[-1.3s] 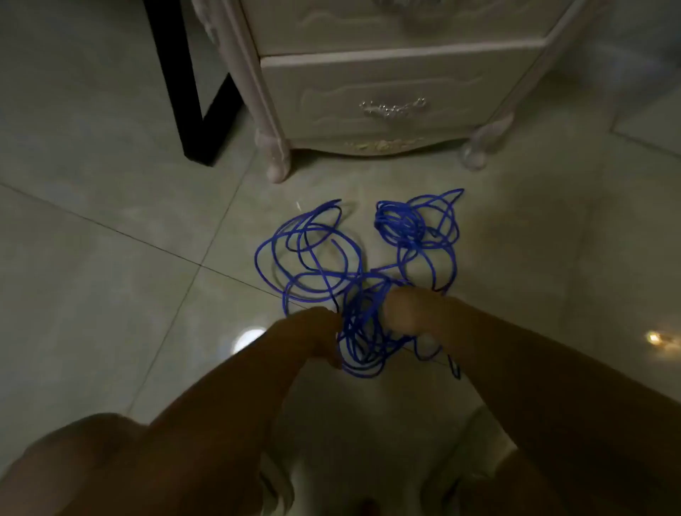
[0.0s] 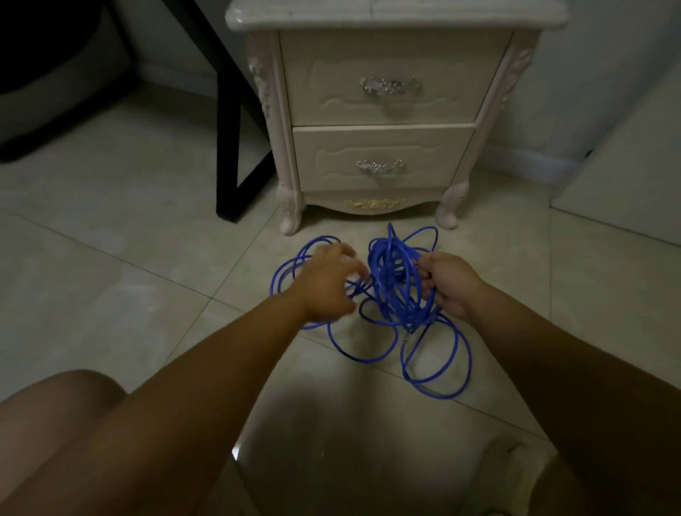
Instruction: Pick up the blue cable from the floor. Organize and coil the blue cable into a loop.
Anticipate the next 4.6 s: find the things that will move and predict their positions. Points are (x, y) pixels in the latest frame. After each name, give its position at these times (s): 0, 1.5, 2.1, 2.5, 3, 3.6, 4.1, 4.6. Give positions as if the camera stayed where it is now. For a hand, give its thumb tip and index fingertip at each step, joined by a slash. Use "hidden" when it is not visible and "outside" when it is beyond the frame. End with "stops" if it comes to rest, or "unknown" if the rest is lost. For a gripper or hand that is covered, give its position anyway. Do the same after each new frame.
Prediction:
blue network cable: (392, 293) (365, 216) (376, 221) (375, 231) (394, 229) (389, 221) (376, 230) (374, 226)
left hand: (359, 308)/(370, 277) (285, 86)/(304, 101) (324, 82)/(356, 111) (348, 84)/(348, 125) (351, 99)/(371, 121) (331, 48)/(342, 85) (354, 66)/(365, 111) (356, 44)/(359, 92)
right hand: (421, 266)/(415, 266) (369, 101)/(347, 122) (376, 103)/(359, 120) (374, 115)/(361, 131) (394, 91)/(384, 128) (395, 108)/(380, 136) (388, 88)/(377, 113) (390, 87)/(368, 117)

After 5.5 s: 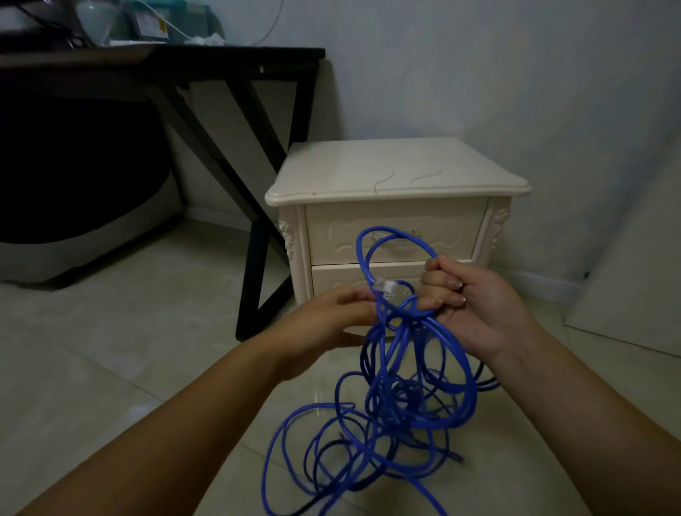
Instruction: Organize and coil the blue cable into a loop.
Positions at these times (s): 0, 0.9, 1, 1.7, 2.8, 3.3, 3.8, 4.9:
blue network cable: (396, 378) (406, 375) (410, 376) (405, 364) (403, 383) (393, 377) (396, 382) (392, 384)
left hand: (387, 316)/(391, 304) (407, 307)/(404, 329) (441, 338)/(423, 341) (366, 285)/(367, 284) (376, 286)/(380, 289) (351, 240)/(353, 261) (358, 254)/(379, 269) (338, 249)/(358, 275)
right hand: (434, 256)/(435, 263) (476, 232)/(487, 242) (472, 237)/(479, 245) (523, 220)/(527, 228) (400, 298)/(384, 305) (419, 258)/(403, 269) (396, 266)/(387, 277) (405, 270)/(385, 280)

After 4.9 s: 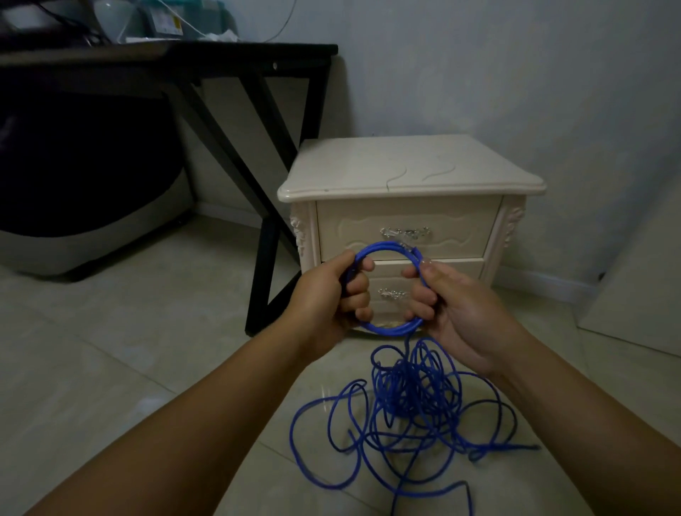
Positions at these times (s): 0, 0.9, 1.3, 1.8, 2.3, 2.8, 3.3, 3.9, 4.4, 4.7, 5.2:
blue network cable: (404, 381) (410, 378) (416, 378) (410, 379) (414, 382) (420, 382) (416, 379) (420, 388) (413, 378) (408, 378) (420, 387)
left hand: (352, 245)/(372, 272) (367, 246)/(368, 277) (359, 239)/(365, 265) (345, 231)/(358, 258) (358, 244)/(374, 266) (411, 267)/(405, 301) (348, 229)/(357, 258) (394, 245)/(401, 280) (350, 227)/(353, 255) (330, 234)/(344, 259) (386, 248)/(394, 282)
right hand: (418, 267)/(399, 277) (420, 267)/(407, 279) (423, 258)/(396, 287) (408, 268)/(389, 271) (431, 253)/(411, 276) (405, 263)/(403, 297) (408, 270)/(390, 282) (410, 261)/(403, 280) (403, 291)/(388, 304) (396, 284)/(386, 283) (407, 274)/(401, 272)

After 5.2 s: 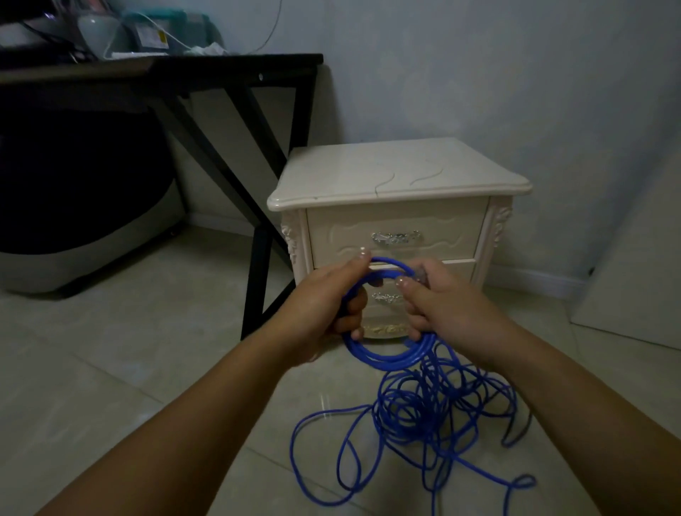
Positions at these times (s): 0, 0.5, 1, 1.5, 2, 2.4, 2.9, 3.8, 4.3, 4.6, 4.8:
blue network cable: (413, 392) (419, 395) (424, 388) (415, 396) (418, 395) (414, 393) (417, 405) (416, 395) (420, 396) (420, 404) (420, 391)
left hand: (373, 254)/(383, 287) (398, 274)/(397, 308) (349, 237)/(349, 268) (378, 266)/(390, 284) (372, 247)/(373, 283) (340, 233)/(354, 270) (404, 272)/(400, 314) (342, 229)/(348, 264) (353, 242)/(371, 276) (394, 270)/(393, 300) (376, 249)/(375, 279)
right hand: (396, 279)/(390, 277) (391, 295)/(380, 271) (399, 294)/(402, 306) (419, 263)/(428, 289) (408, 260)/(407, 301) (412, 254)/(405, 284) (397, 254)/(390, 305) (386, 280)/(379, 307) (424, 246)/(416, 273) (397, 262)/(384, 287) (421, 245)/(386, 292)

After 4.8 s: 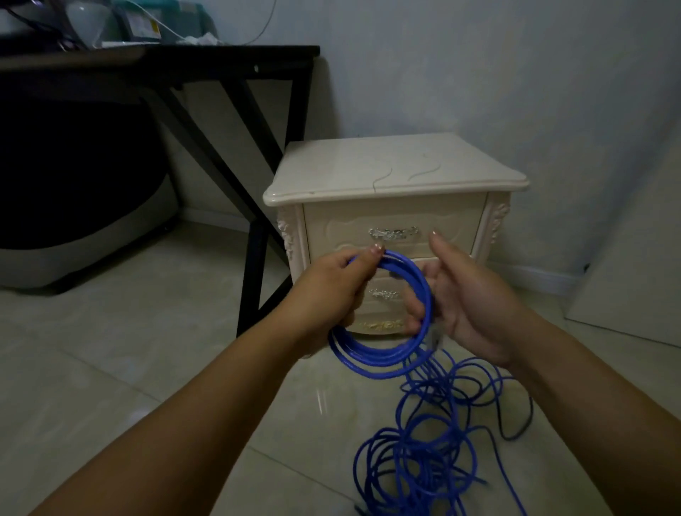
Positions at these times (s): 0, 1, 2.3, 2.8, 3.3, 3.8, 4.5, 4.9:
blue network cable: (419, 388) (424, 394) (429, 389) (425, 389) (425, 374) (425, 380) (419, 371) (424, 384)
left hand: (375, 244)/(373, 276) (393, 260)/(397, 301) (424, 312)/(420, 298) (387, 272)/(392, 296) (359, 246)/(373, 266) (391, 251)/(389, 295) (361, 244)/(365, 277) (398, 274)/(399, 309)
right hand: (421, 240)/(384, 288) (380, 289)/(388, 278) (397, 267)/(404, 304) (400, 257)/(394, 283) (416, 255)/(417, 271) (390, 256)/(394, 285) (418, 247)/(408, 275) (395, 251)/(392, 305)

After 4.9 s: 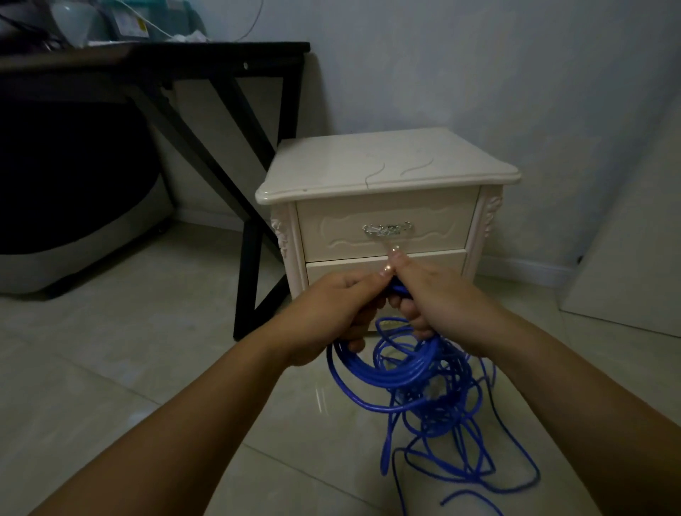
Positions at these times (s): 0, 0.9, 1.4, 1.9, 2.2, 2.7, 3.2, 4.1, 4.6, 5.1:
blue network cable: (417, 378) (389, 362) (419, 342) (416, 337) (424, 344) (435, 348) (449, 351) (447, 351) (453, 346) (425, 348)
left hand: (389, 269)/(391, 304) (342, 239)/(347, 267) (379, 360)/(389, 322) (363, 339)/(365, 328) (386, 335)/(379, 297) (419, 331)/(405, 355) (413, 370)/(415, 367) (432, 366)/(424, 366) (429, 334)/(427, 352) (380, 281)/(406, 279)
right hand: (386, 245)/(384, 300) (389, 269)/(383, 284) (448, 228)/(454, 245) (488, 208)/(505, 228) (480, 209)/(497, 232) (485, 206)/(498, 221) (496, 205)/(512, 221) (501, 193)/(518, 210) (503, 189)/(514, 206) (470, 247)/(469, 258)

